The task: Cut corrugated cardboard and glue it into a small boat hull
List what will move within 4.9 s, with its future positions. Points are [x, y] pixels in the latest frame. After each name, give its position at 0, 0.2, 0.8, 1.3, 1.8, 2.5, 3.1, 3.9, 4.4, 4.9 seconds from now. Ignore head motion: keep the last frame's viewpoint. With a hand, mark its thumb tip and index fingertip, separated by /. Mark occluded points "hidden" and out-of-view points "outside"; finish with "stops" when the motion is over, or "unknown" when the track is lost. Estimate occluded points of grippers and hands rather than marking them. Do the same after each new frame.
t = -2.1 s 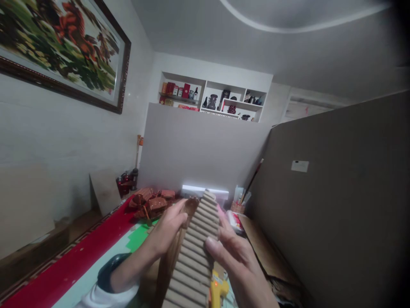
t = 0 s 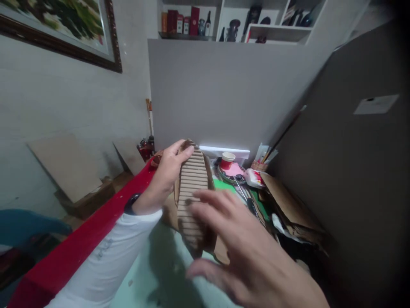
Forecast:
corrugated cardboard deck piece: [193, 198] [184, 183] [187, 188] [189, 187] [192, 190] [224, 177] [237, 178] [222, 208] [220, 208] [223, 205]
brown cardboard boat hull: [195, 201] [182, 187] [180, 192] [183, 191] [186, 194] [193, 213] [195, 232] stops
red-handled scissors: hidden hidden hidden hidden hidden [266, 268] [266, 268] [277, 284] [277, 268] [278, 239]
left hand: [197, 146]/[197, 149] [189, 143]/[190, 144] [195, 149]/[196, 151] [196, 150]/[196, 154] [196, 153]/[197, 155] [206, 175]/[208, 173] [191, 150]/[202, 166] [233, 181]/[239, 166] [229, 179]/[234, 166] [224, 172]/[229, 159]
right hand: [187, 252]/[191, 212] [183, 239]/[172, 235] [184, 233]/[173, 222] [181, 234]/[174, 225] [186, 233]/[183, 236] [271, 179]/[255, 181] [299, 169]/[299, 173] [290, 290]/[281, 279] unknown

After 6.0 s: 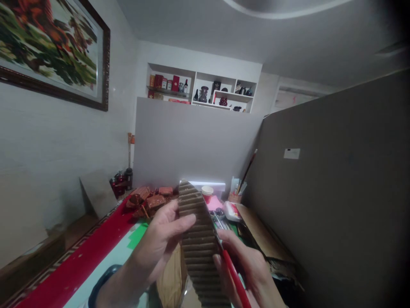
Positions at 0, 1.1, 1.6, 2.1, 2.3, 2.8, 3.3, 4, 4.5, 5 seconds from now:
corrugated cardboard deck piece: [200, 244] [199, 253] [196, 252] [194, 253] [198, 258] [198, 260] [204, 265] [198, 297] [203, 219] [189, 200]
red-handled scissors: [224, 252] [221, 249] [231, 243] [222, 257] [224, 255] [220, 252] [222, 252] [236, 228] [272, 218] [244, 223]
left hand: [198, 213]/[203, 197] [206, 218]/[209, 208] [202, 214]/[206, 210] [205, 219]/[209, 206] [209, 223]/[214, 210] [205, 214]/[212, 218] [208, 218]/[217, 222] [225, 268]/[232, 263] [183, 209]/[178, 204] [167, 185]/[170, 184]
right hand: [214, 262]/[202, 236] [205, 261]/[204, 249] [212, 246]/[224, 257] [197, 273]/[194, 232] [199, 263]/[198, 243] [203, 252]/[209, 268] [201, 257]/[211, 267] [218, 241]/[220, 228] [246, 219]/[251, 209] [222, 221]/[230, 217]

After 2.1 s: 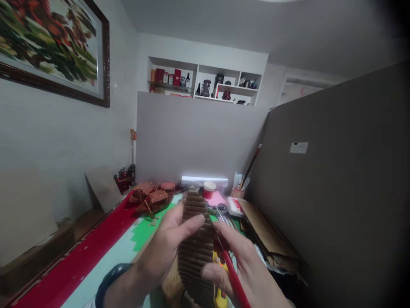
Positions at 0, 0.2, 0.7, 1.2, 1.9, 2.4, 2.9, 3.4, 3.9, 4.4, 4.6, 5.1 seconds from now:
corrugated cardboard deck piece: [195, 248] [199, 253] [199, 255] [205, 259] [199, 290] [205, 214] [191, 194] [180, 205] [177, 200] [175, 202] [176, 204] [180, 205]
red-handled scissors: [224, 252] [226, 250] [222, 247] [224, 247] [239, 223] [276, 213] [247, 218] [221, 232] [207, 245] [205, 242] [206, 243] [210, 242]
left hand: [206, 214]/[211, 200] [210, 218]/[216, 205] [206, 209]/[213, 213] [210, 213]/[219, 217] [227, 263]/[234, 258] [184, 203]/[179, 199] [167, 179]/[171, 179] [187, 194]/[184, 189] [188, 193]/[188, 192] [184, 192]/[182, 189] [184, 192]/[181, 190] [189, 197]/[183, 182]
right hand: [198, 267]/[195, 227] [200, 257]/[199, 237] [205, 247]/[211, 262] [203, 251]/[213, 262] [220, 236]/[222, 223] [250, 214]/[254, 204] [224, 217]/[232, 212] [205, 247]/[205, 224] [191, 263]/[193, 249] [192, 251]/[196, 250] [192, 250]/[198, 256] [195, 248]/[201, 255]

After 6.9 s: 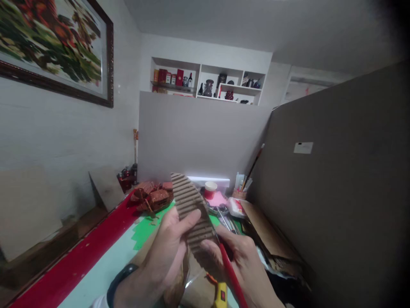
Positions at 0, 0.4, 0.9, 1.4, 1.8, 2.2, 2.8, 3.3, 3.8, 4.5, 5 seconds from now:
corrugated cardboard deck piece: [195, 221] [197, 236] [204, 241] [206, 243] [206, 251] [204, 242] [192, 259] [170, 289] [160, 288] [151, 287] [153, 275]
red-handled scissors: [221, 246] [219, 249] [230, 246] [231, 246] [234, 245] [233, 249] [239, 253] outside outside outside outside
left hand: [203, 208]/[202, 202] [201, 206]/[200, 201] [214, 218]/[215, 210] [209, 213]/[211, 205] [211, 219]/[215, 208] [203, 206]/[208, 198] [207, 217]/[216, 207] [205, 229]/[208, 230] unknown
right hand: [201, 244]/[208, 257] [197, 249]/[206, 255] [203, 243]/[217, 254] [203, 243]/[219, 254] [203, 246]/[219, 255] [200, 244]/[220, 256] [200, 247]/[223, 257] [274, 291]/[278, 281] outside outside outside

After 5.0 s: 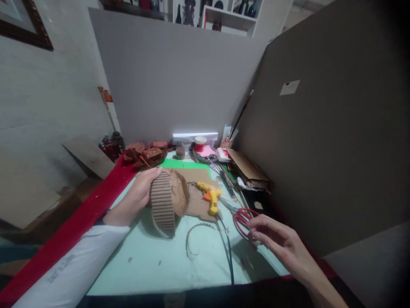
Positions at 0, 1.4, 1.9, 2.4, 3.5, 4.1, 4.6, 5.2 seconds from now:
corrugated cardboard deck piece: [163, 204] [176, 217] [197, 198] [203, 189] [187, 176] [189, 179] [187, 184] [192, 194]
brown cardboard boat hull: [178, 193] hidden [174, 195] [150, 154] [182, 168] [189, 174] [192, 175] [203, 187]
left hand: [163, 168]/[167, 168] [177, 168]/[179, 171] [180, 173]/[179, 169] [139, 158]/[134, 152] [181, 132]/[192, 128] [182, 132]/[183, 131] [183, 134]/[186, 131] [196, 142]/[200, 143]
right hand: [253, 231]/[249, 234] [181, 204]/[185, 210] [203, 179]/[206, 188] [212, 174]/[214, 179] [194, 159]/[195, 170] [197, 156]/[194, 169] [195, 161]/[193, 164] [204, 150]/[200, 146]

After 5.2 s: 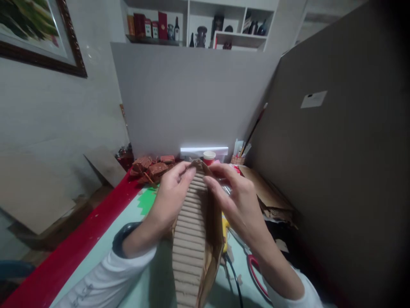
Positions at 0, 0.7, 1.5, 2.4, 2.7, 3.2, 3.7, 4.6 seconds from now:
corrugated cardboard deck piece: [190, 235] [175, 207] [174, 175] [256, 204] [327, 230] [191, 238] [199, 241] [195, 245]
brown cardboard boat hull: [202, 235] [184, 206] [161, 208] [181, 218] [184, 217] [187, 238] [201, 243] [196, 247]
left hand: [198, 166]/[204, 166] [171, 152]/[175, 157] [160, 147]/[167, 146] [192, 173]/[195, 171] [192, 174]/[192, 170] [206, 179]/[215, 175] [205, 177]/[217, 168] [210, 190]/[219, 180]
right hand: [207, 176]/[203, 171] [187, 205]/[188, 182] [214, 193]/[199, 189] unknown

